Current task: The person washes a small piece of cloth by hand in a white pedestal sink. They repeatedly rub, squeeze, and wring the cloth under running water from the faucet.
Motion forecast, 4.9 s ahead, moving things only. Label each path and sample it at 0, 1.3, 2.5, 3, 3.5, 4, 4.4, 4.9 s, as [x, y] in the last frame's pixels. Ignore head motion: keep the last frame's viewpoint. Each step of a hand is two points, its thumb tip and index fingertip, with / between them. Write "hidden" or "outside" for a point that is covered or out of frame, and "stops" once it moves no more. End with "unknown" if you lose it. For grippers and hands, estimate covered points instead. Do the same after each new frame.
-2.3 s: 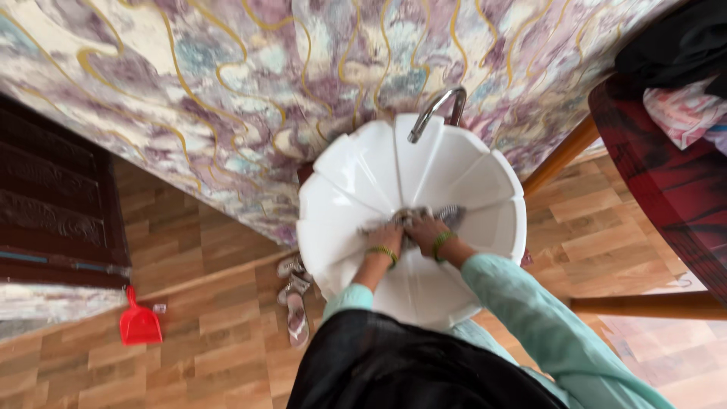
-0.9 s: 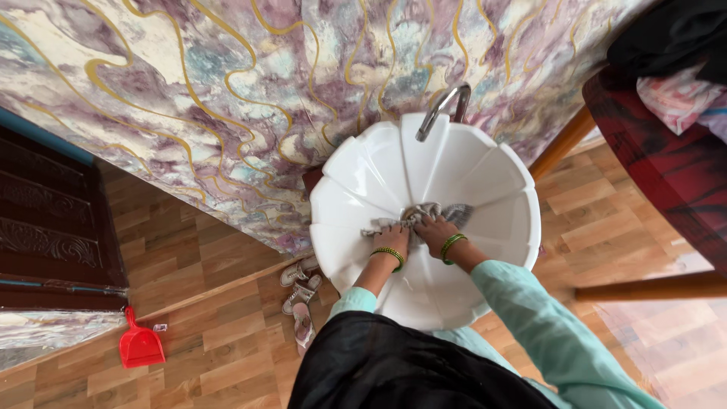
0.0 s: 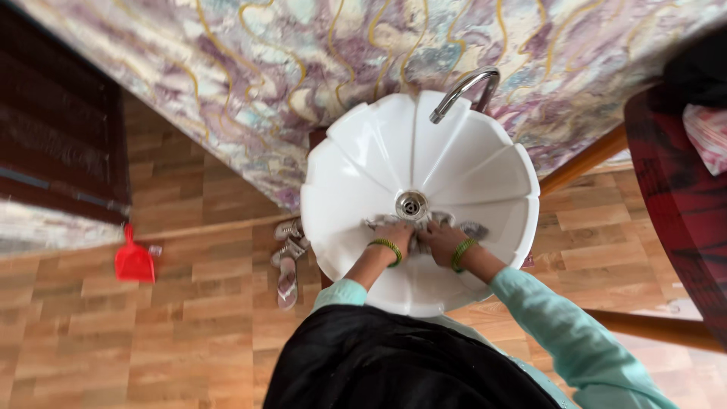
small grey striped cloth: [423, 228] [416, 207] [430, 246] [418, 198] [424, 214] [427, 239] [426, 198] [422, 221]
left hand: [407, 245]/[408, 230] [406, 217]/[405, 204] [408, 251]/[412, 248] [402, 217]/[404, 204] [405, 219]/[406, 217] [408, 240]/[412, 238] [408, 214]/[413, 204] [402, 225]/[404, 224]
right hand: [434, 248]/[421, 237] [432, 224]/[419, 207] [439, 260]/[426, 245] [432, 222]/[420, 206] [438, 224]/[426, 215] [440, 249]/[428, 238] [442, 214]/[435, 199] [435, 229]/[429, 219]

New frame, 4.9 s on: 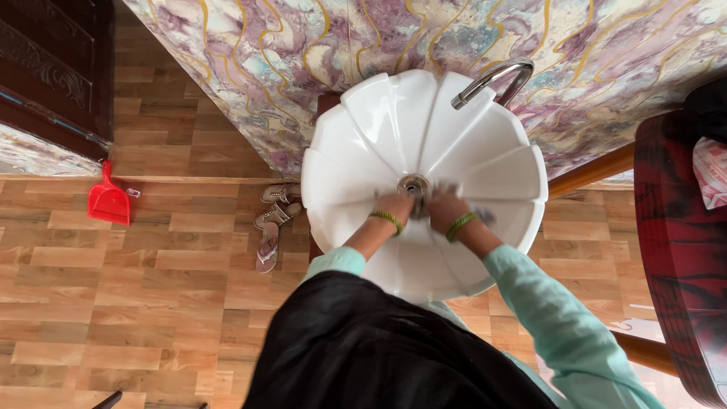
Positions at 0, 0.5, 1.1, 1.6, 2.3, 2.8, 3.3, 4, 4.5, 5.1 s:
small grey striped cloth: [425, 203] [424, 227] [422, 219] [425, 182] [424, 163] [411, 245] [418, 200] [419, 184] [415, 174] [409, 205]
left hand: [404, 205]/[405, 204] [405, 229]/[408, 228] [399, 222]/[402, 219] [400, 190]/[405, 182] [397, 176]/[400, 171] [391, 237]/[395, 232] [402, 199]/[405, 189] [399, 199]/[401, 192] [391, 183]/[393, 179] [387, 208]/[391, 204]
right hand: [438, 213]/[432, 202] [434, 246]/[426, 236] [432, 240]/[426, 230] [433, 207]/[429, 193] [430, 190]/[426, 170] [431, 247]/[425, 239] [427, 218]/[423, 208] [426, 210]/[421, 193] [427, 200]/[421, 179] [426, 217]/[422, 213]

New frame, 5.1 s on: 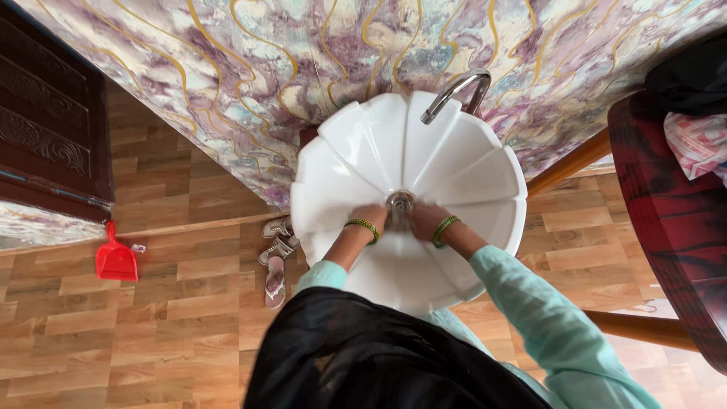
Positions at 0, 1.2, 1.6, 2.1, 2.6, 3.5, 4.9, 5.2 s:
small grey striped cloth: [399, 217] [413, 237] [403, 189] [406, 214] [416, 246] [405, 238] [411, 253] [401, 189]
left hand: [378, 223]/[382, 219] [393, 244]/[393, 241] [390, 209]/[389, 202] [387, 219]/[388, 215] [395, 254]/[396, 250] [387, 246]/[388, 242] [388, 252]/[388, 250] [380, 204]/[382, 188]
right hand: [417, 226]/[413, 224] [424, 250]/[410, 237] [416, 211]/[406, 192] [420, 223]/[412, 214] [428, 261]/[418, 251] [423, 244]/[416, 238] [426, 259]/[410, 247] [416, 212]/[408, 193]

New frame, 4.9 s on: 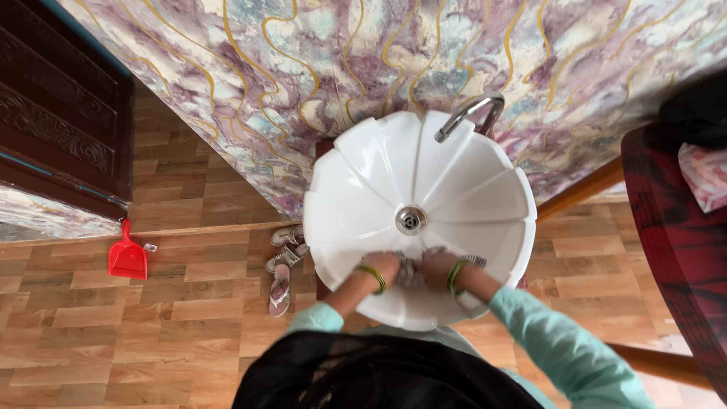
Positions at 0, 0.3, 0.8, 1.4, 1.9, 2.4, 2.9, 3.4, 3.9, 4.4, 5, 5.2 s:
small grey striped cloth: [413, 267] [407, 203] [406, 229] [412, 250] [416, 242] [410, 212] [418, 232] [418, 255] [421, 206] [416, 206] [408, 249] [413, 205]
left hand: [391, 265]/[391, 263] [386, 217]/[389, 202] [386, 240]/[387, 234] [389, 252]/[394, 245] [395, 251]/[400, 241] [392, 223]/[394, 215] [394, 237]/[399, 229] [401, 257]/[404, 253] [401, 230]/[407, 215] [389, 228]/[395, 219] [389, 252]/[398, 245] [393, 225]/[401, 209]
right hand: [429, 274]/[413, 262] [422, 227]/[414, 208] [424, 239]/[415, 231] [430, 256]/[418, 246] [429, 256]/[419, 246] [424, 232]/[413, 214] [434, 242]/[424, 231] [434, 266]/[423, 254] [428, 236]/[419, 217] [427, 232]/[416, 212] [427, 258]/[418, 253] [427, 231]/[417, 208]

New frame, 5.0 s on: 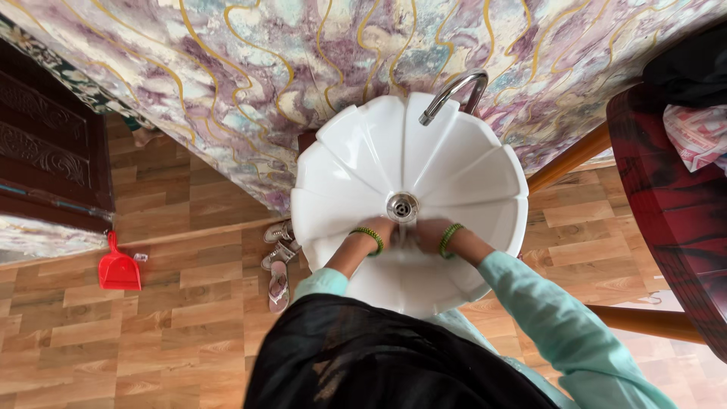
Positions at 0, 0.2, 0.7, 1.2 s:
small grey striped cloth: [403, 235] [405, 190] [408, 247] [410, 233]
left hand: [385, 240]/[394, 233] [386, 213]/[393, 196] [389, 251]/[398, 244] [391, 244]/[395, 234]
right hand: [423, 242]/[414, 238] [421, 215]/[409, 193] [427, 251]/[417, 246] [424, 247]/[412, 237]

